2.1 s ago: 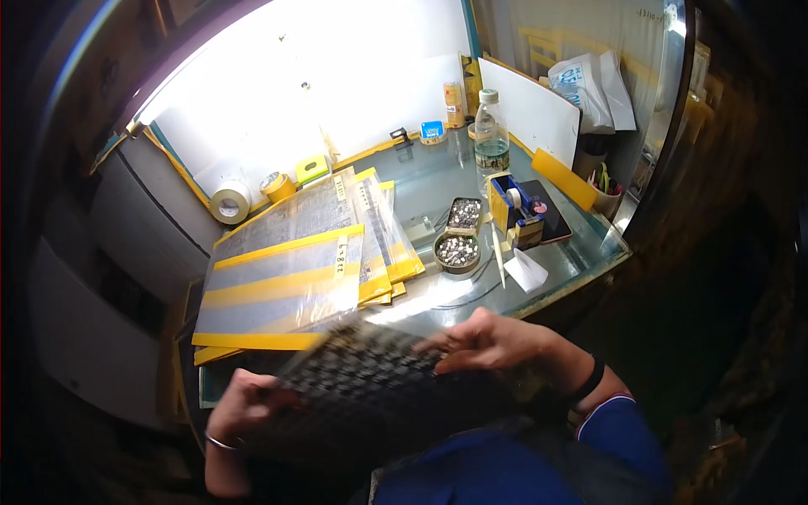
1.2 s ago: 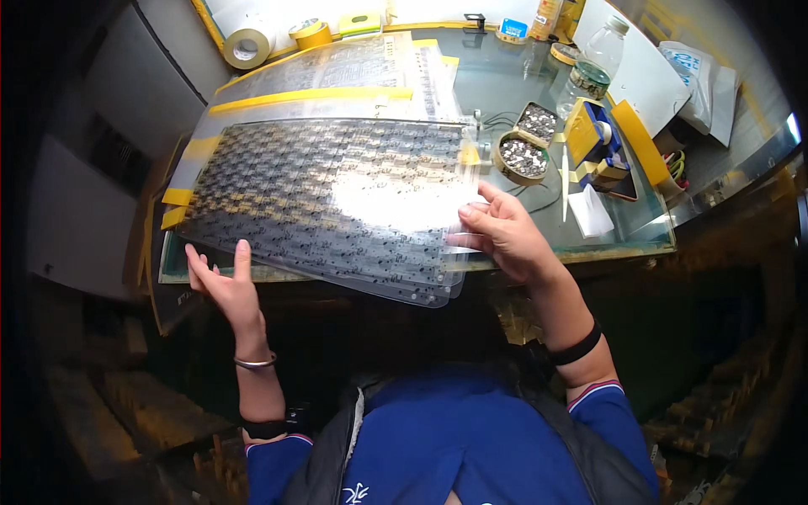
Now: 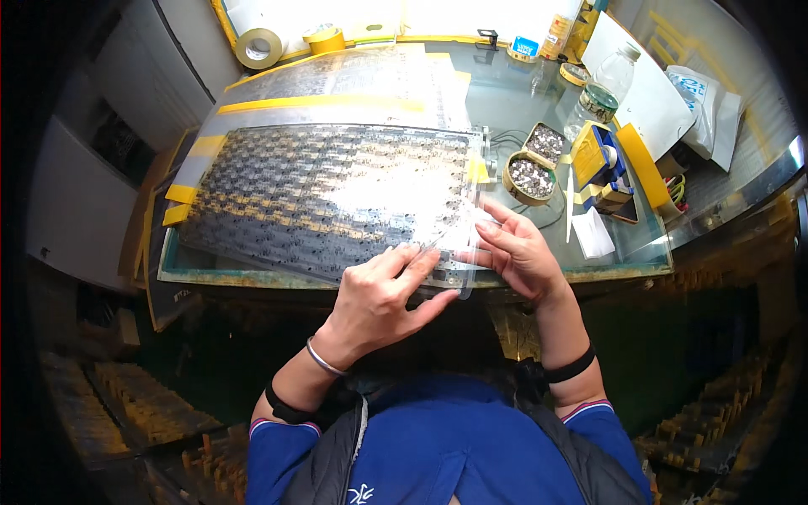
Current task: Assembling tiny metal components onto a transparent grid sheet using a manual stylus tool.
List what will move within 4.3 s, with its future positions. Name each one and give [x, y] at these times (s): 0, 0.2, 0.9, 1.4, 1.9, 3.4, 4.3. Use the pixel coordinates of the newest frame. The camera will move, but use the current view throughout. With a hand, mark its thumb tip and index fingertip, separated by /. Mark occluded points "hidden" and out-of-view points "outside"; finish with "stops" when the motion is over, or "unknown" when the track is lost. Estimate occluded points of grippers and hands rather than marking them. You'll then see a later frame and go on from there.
transparent film sheet with black grid pattern: [328, 197] [326, 197] [320, 195] [313, 201] [269, 180] [328, 173] [330, 171]
transparent film sheet with small black dots: [331, 202] [331, 201] [318, 219] [331, 164] [559, 84] hidden hidden
white stylus knife: [569, 203] [569, 203] [569, 203] [569, 203] hidden [573, 177] [499, 283]
left hand: [442, 290]/[439, 255] [446, 288]/[434, 255] [341, 288]/[365, 282] [395, 301]/[413, 270] [310, 238]/[299, 235] [417, 310]/[423, 272] [428, 250]/[427, 234]
right hand: [483, 222]/[465, 197] [482, 223]/[468, 198] [444, 240]/[475, 179] [465, 208]/[431, 172] [625, 192]/[620, 168] [573, 209]/[565, 185] [461, 286]/[466, 277]

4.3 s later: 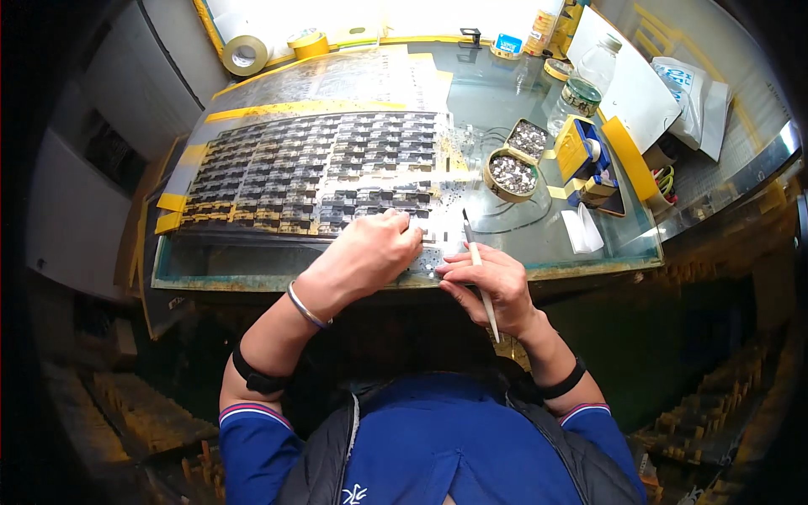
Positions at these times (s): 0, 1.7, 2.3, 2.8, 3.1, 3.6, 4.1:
transparent film sheet with black grid pattern: [313, 174] [317, 191] [325, 186] [326, 182] stops
white stylus knife: [482, 280] [509, 312] [479, 285] [474, 285] [470, 289] [470, 282] hidden
left hand: [412, 249]/[411, 234] [408, 296]/[413, 282] [416, 290]/[422, 282] [414, 278]/[420, 270] [416, 272]/[421, 265] [419, 252]/[426, 232] [425, 275]/[425, 270]
right hand: [445, 284]/[450, 275] [459, 282]/[465, 271] [440, 268]/[445, 255] stops

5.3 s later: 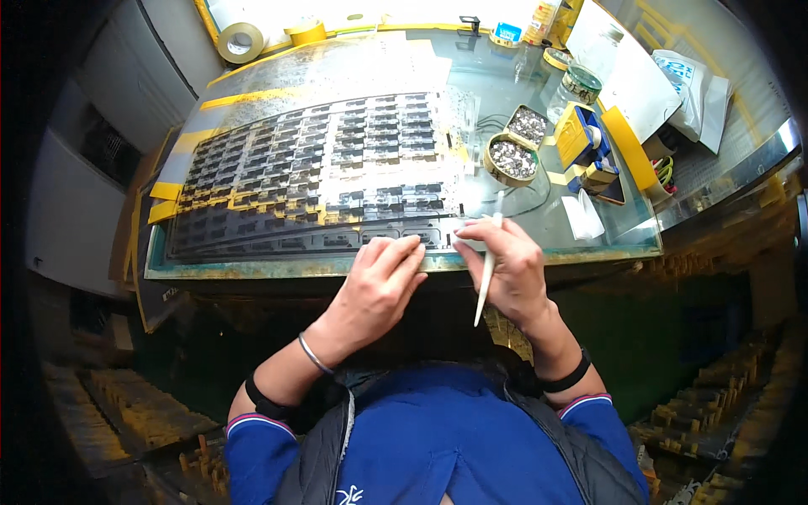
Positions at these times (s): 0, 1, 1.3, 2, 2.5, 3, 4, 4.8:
white stylus knife: [487, 265] [473, 269] [486, 262] [509, 255] [642, 302] [633, 298] [547, 193] [547, 193]
folded white tissue: [582, 216] [582, 216] [582, 216] [582, 216] [582, 216] [582, 216] [567, 216] [587, 245]
left hand: [418, 278]/[423, 251] [432, 283]/[432, 247] [435, 284]/[431, 248] [437, 282]/[432, 246] [426, 250]/[430, 243] [429, 249]/[434, 240] [409, 273]/[412, 261] [368, 261]/[377, 270]
right hand: [461, 244]/[465, 232] [448, 255]/[455, 253] [450, 248]/[473, 255] [470, 235]/[496, 248] [640, 272]/[645, 284] [634, 273]/[640, 280] [560, 219]/[583, 205] [600, 238]/[583, 227]

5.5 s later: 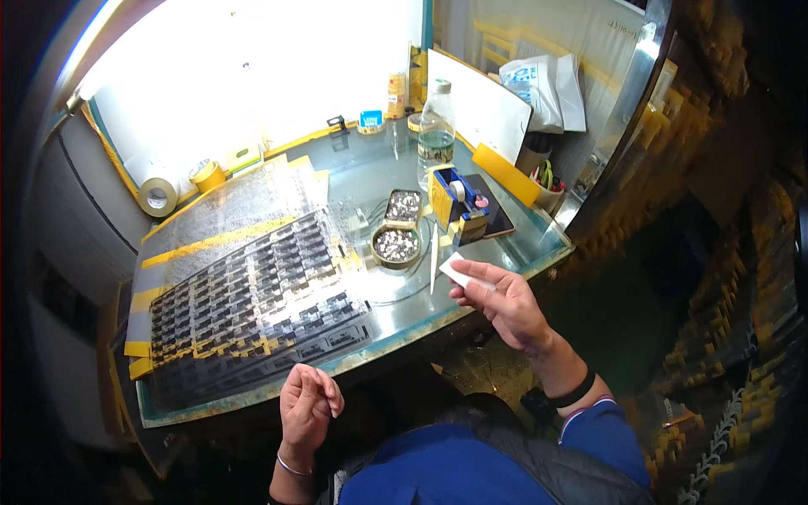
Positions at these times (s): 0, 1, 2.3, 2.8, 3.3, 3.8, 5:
folded white tissue: [462, 273] [450, 90] [443, 91] [393, 338] [394, 352] [456, 279] [464, 252]
left hand: [304, 374]/[317, 382] [315, 401]/[318, 400] [327, 392]/[332, 386] [364, 354]/[363, 341] [363, 361]/[359, 343] [365, 358]/[358, 342] [430, 273]/[407, 273]
right hand: [465, 290]/[454, 255] [445, 96]/[445, 83] [433, 98]/[438, 85] [407, 339]/[375, 327] [396, 354]/[375, 347] [442, 279]/[438, 267] [457, 255]/[457, 233]

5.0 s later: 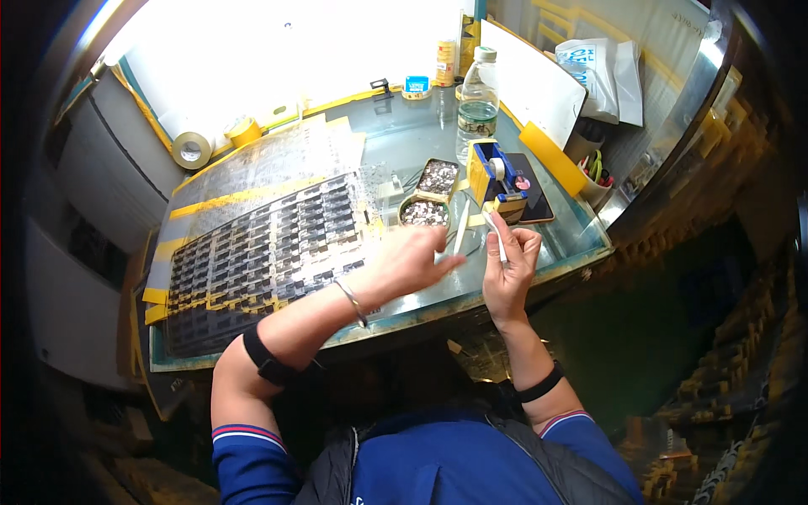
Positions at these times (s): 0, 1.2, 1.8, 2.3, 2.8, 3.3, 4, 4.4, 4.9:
transparent film sheet with black grid pattern: [265, 259] [273, 273] stops
white stylus knife: [461, 230] [444, 341] [449, 340] [448, 345] [445, 350] [435, 354] [451, 343] [459, 334] [452, 341]
folded white tissue: [495, 235] [459, 240] stops
left hand: [457, 252]/[433, 248] [377, 340]/[372, 314] [386, 339]/[379, 307] [388, 339]/[382, 307] [392, 340]/[382, 308] [394, 338]/[382, 309] [388, 324]/[384, 306] [387, 330]/[393, 310] [390, 331]/[386, 314]
right hand: [487, 237]/[490, 213] [423, 327]/[413, 319] [416, 326]/[411, 318] [415, 328]/[410, 321] [415, 332]/[409, 324] [410, 329]/[406, 323] [416, 323]/[410, 310] [426, 318]/[421, 308] [422, 329]/[417, 322]

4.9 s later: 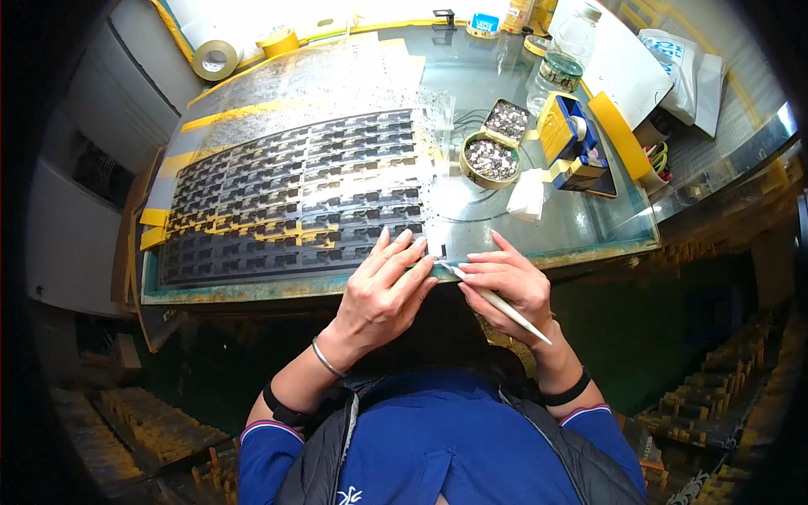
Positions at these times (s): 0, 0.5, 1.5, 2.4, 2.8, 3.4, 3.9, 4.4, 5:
white stylus knife: [500, 304] [492, 314] [476, 275] [500, 286] [507, 286] [504, 289] [497, 296] [491, 302] [516, 267]
tiny clear film piece with black mark: [443, 250] [443, 250] [439, 240] [439, 243] [448, 257] [444, 257] [441, 277] [439, 270] [444, 256]
left hand: [429, 282]/[430, 262] [433, 286]/[433, 264] [428, 239]/[423, 238] [430, 246]/[434, 244] [435, 258]/[437, 244] [434, 262]/[439, 245] [437, 263]/[442, 251] [438, 263]/[444, 254] [419, 247]/[434, 256]
right hand: [467, 285]/[466, 277] [462, 288]/[461, 283] [452, 253]/[452, 241] [446, 255]/[464, 236] [454, 252]/[477, 237] [447, 259]/[472, 253] [448, 267]/[468, 267] [438, 267]/[474, 285] [460, 250]/[495, 251]

